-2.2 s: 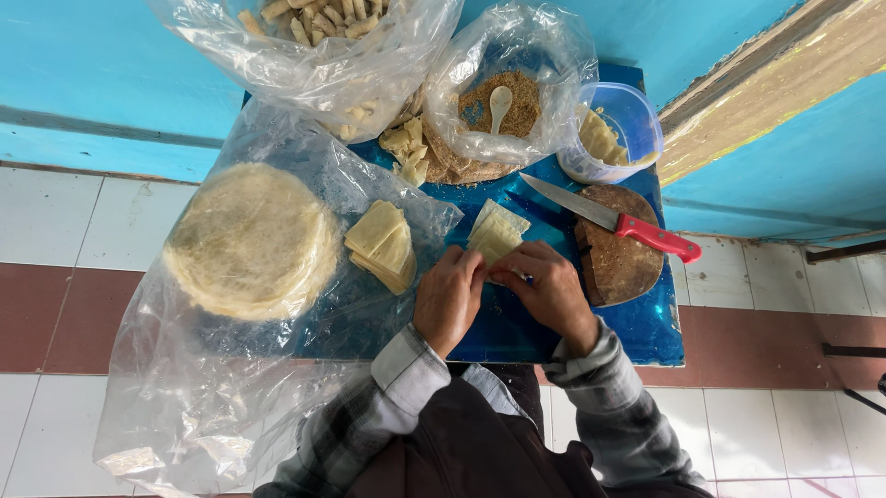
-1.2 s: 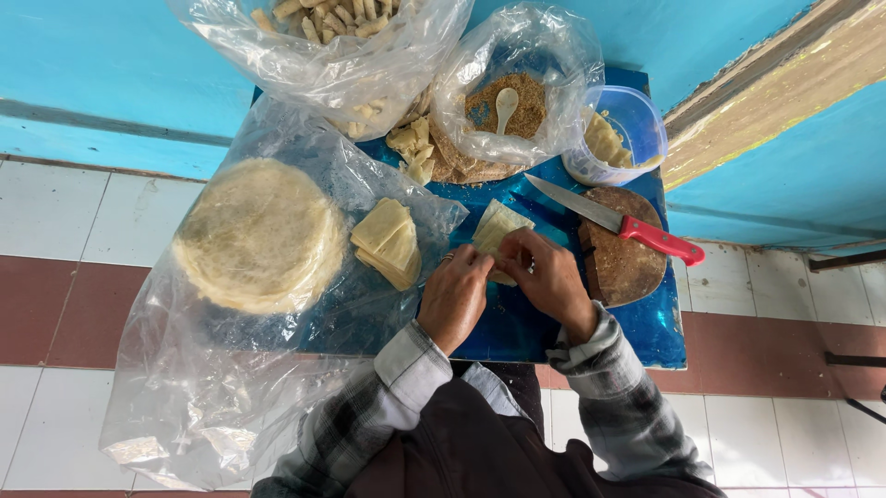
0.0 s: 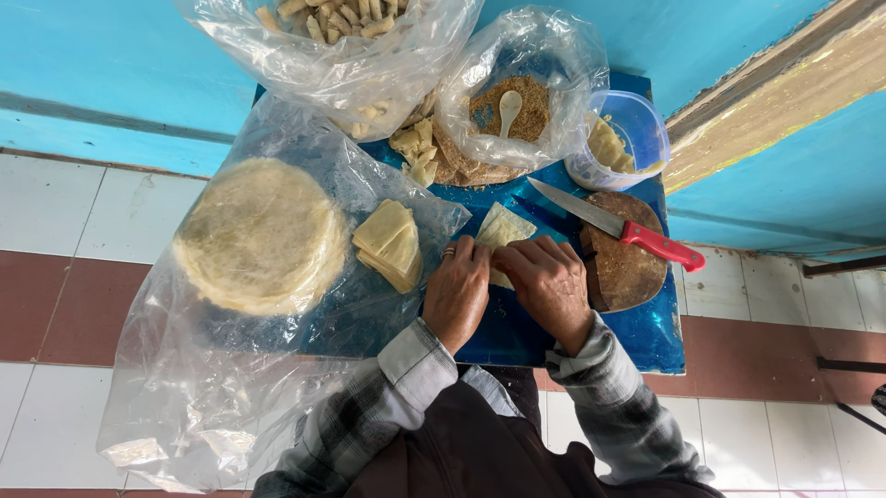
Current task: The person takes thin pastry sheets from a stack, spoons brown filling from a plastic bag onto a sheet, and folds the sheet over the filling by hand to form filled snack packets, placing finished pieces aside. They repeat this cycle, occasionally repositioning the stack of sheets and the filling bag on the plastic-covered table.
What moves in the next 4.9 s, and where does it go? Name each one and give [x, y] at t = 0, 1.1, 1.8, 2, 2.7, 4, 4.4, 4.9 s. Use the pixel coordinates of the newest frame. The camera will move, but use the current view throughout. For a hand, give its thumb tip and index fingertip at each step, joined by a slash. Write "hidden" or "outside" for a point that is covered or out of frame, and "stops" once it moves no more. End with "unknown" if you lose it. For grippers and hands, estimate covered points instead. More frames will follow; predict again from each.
small white plastic spoon: [508, 111] [508, 111] [509, 109] [510, 109] [501, 121] [558, 171] [522, 267] [516, 268]
left hand: [479, 270]/[482, 254] [501, 292]/[491, 285] [503, 300]/[495, 294] [502, 301]/[495, 294] [496, 294]/[488, 290] [481, 281]/[477, 267] [490, 279]/[489, 256] [482, 278]/[478, 260]
right hand: [501, 263]/[501, 254] [522, 64]/[519, 44] [503, 138]/[531, 125] [510, 129]/[525, 114] [508, 112]/[502, 110] [581, 174]/[577, 164] [538, 269]/[539, 259] [543, 278]/[535, 258]

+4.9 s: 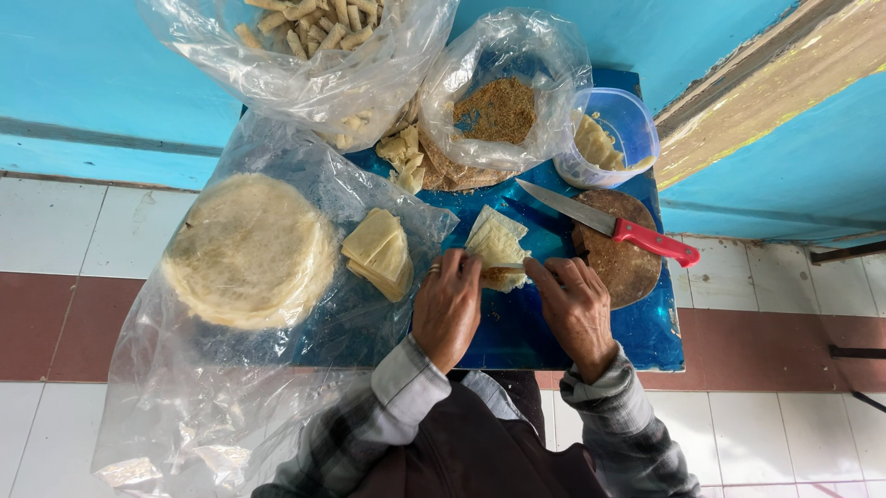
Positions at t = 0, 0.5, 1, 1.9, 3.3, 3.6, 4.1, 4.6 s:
small white plastic spoon: [512, 270] [547, 232] [490, 120] [485, 126] stops
left hand: [478, 281]/[473, 263] [480, 285]/[467, 284] [493, 289]/[476, 282] [473, 273]/[467, 274] [490, 298]/[491, 282] [485, 298]/[489, 283] [492, 290]/[486, 286] [487, 271]/[481, 269]
right hand: [540, 278]/[530, 258] [563, 232]/[563, 224] [524, 139]/[528, 132] [515, 286]/[524, 278] [507, 298]/[509, 283] [507, 310]/[504, 285] [504, 285]/[505, 275] [504, 296]/[501, 283]

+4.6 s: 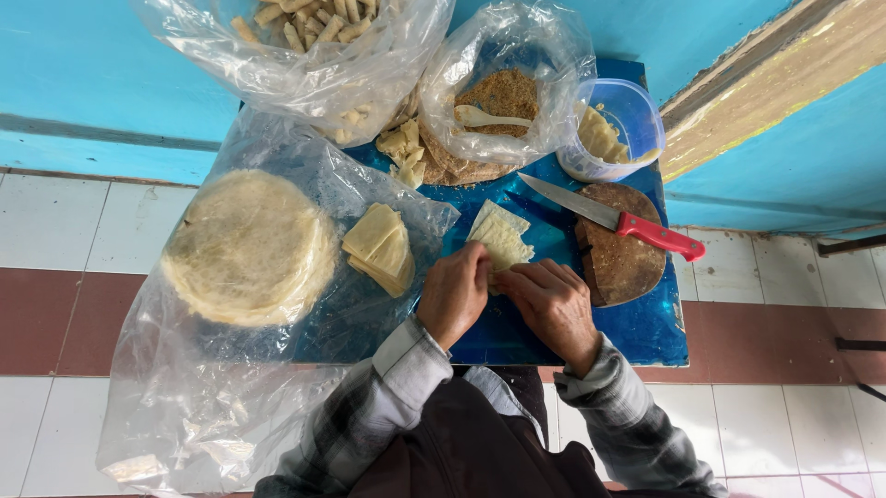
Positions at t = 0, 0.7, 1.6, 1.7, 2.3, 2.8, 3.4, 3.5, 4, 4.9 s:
thin pastry sheet wrapper: [498, 264] [499, 260] [496, 251] [495, 248] [495, 245] [496, 236] [504, 237] [504, 237] [509, 239] [484, 333]
left hand: [489, 266]/[483, 264] [490, 271]/[484, 267] [484, 269]/[485, 259] [482, 270]/[485, 257] [482, 267]/[484, 247] [484, 254]/[482, 243] [493, 244]/[491, 233] [495, 242]/[492, 232] [501, 253]/[490, 221] [484, 333]/[484, 310]
right hand: [506, 290]/[503, 277] [507, 280]/[504, 268] [504, 265]/[502, 254] [502, 266]/[503, 255] [504, 259]/[500, 244] [499, 253]/[501, 230] [502, 255]/[502, 229] [506, 255]/[506, 229] [525, 238]/[522, 222] [499, 341]/[505, 327]

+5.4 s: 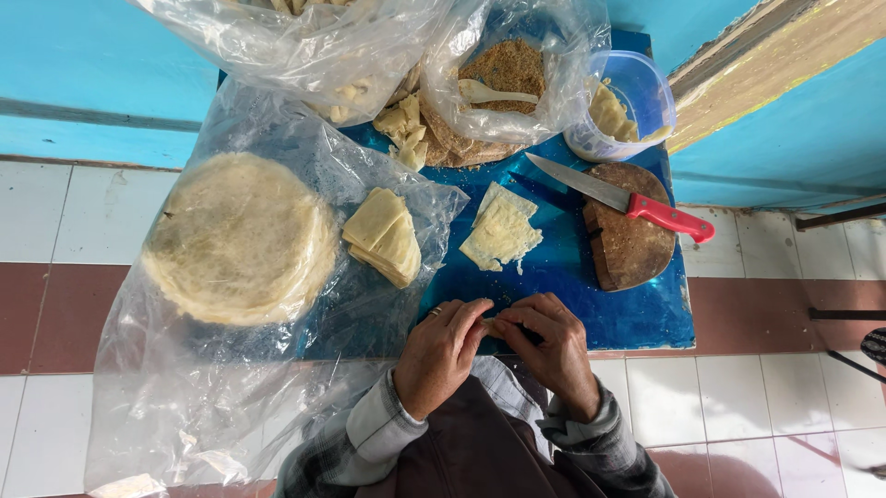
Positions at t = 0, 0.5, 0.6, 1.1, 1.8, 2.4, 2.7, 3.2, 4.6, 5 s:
left hand: [484, 327]/[487, 301] [484, 326]/[488, 306] [485, 328]/[492, 313] [490, 332]/[495, 318] [484, 339]/[489, 326] [477, 341]/[484, 329] [477, 337]/[488, 319] [479, 319]/[483, 303] [483, 256]/[476, 240] [482, 248]/[481, 239]
right hand: [500, 326]/[502, 314] [592, 231]/[606, 199] [601, 186]/[616, 145] [606, 158]/[611, 137] [528, 328]/[496, 302] [523, 329]/[490, 310] [504, 344]/[503, 324] [498, 326]/[499, 311] [509, 206]/[519, 192] [504, 238]/[518, 223]

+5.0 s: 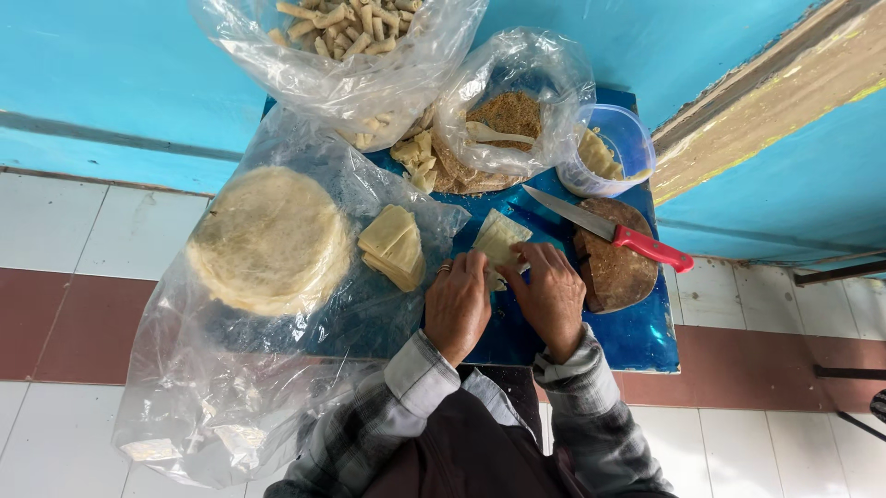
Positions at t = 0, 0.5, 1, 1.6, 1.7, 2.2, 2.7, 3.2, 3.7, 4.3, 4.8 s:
thin pastry sheet wrapper: [498, 256] [506, 327] stops
left hand: [483, 274]/[482, 264] [507, 321]/[511, 313] [487, 324]/[488, 309] [472, 332]/[482, 309] [477, 337]/[486, 313] [487, 350]/[492, 331] [492, 353]/[489, 336] [487, 355]/[487, 338] [488, 353]/[488, 338] [497, 355]/[492, 345] [497, 362]/[491, 354]
right hand: [503, 266]/[517, 253] [514, 322]/[510, 293] [508, 323]/[514, 293] [586, 226]/[607, 192] [587, 206]/[602, 160] [579, 199]/[596, 187] [538, 316]/[520, 300] [535, 329]/[503, 298] [542, 328]/[520, 316] [582, 207]/[600, 183] [497, 206]/[491, 169]

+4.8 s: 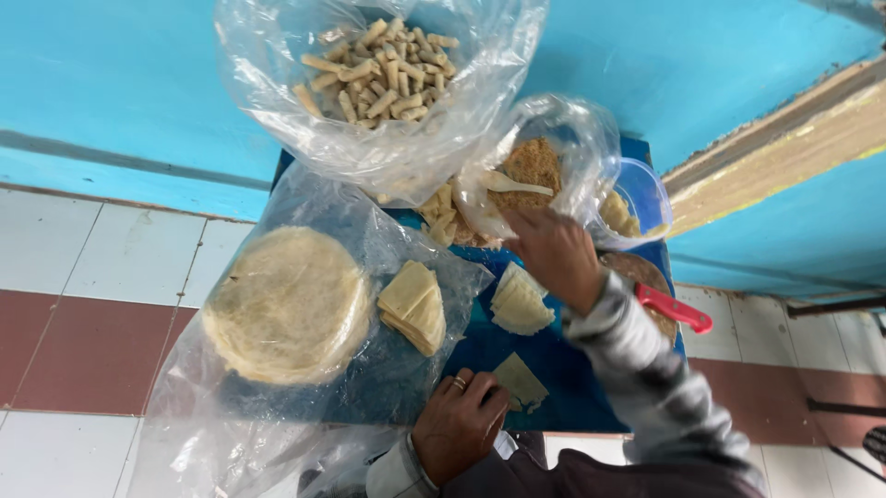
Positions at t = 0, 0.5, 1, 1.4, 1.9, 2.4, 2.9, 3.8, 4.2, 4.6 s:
small white plastic spoon: [514, 185] [509, 185] [526, 169] [525, 174] [555, 275] [518, 360] [514, 354] [502, 170] stops
thin pastry sheet wrapper: [519, 382] [519, 382] [519, 382] [519, 382] [519, 382] [516, 371] [508, 362] [513, 359] [506, 351] [506, 352]
left hand: [507, 409]/[502, 400] [504, 407]/[499, 398] [503, 400]/[499, 391] [501, 396]/[496, 388] [490, 382]/[493, 364] [493, 369]/[497, 335] [482, 362]/[482, 335] [490, 365]/[480, 355] [489, 352]/[477, 350] [494, 360]/[490, 343]
right hand: [508, 247]/[504, 211] [528, 182]/[532, 178] [544, 167]/[540, 167] [543, 169]/[536, 170] [593, 282]/[579, 270] [563, 380]/[544, 355] [564, 387]/[550, 361] [545, 342]/[551, 331] [530, 358]/[540, 354] [523, 356]/[535, 345]

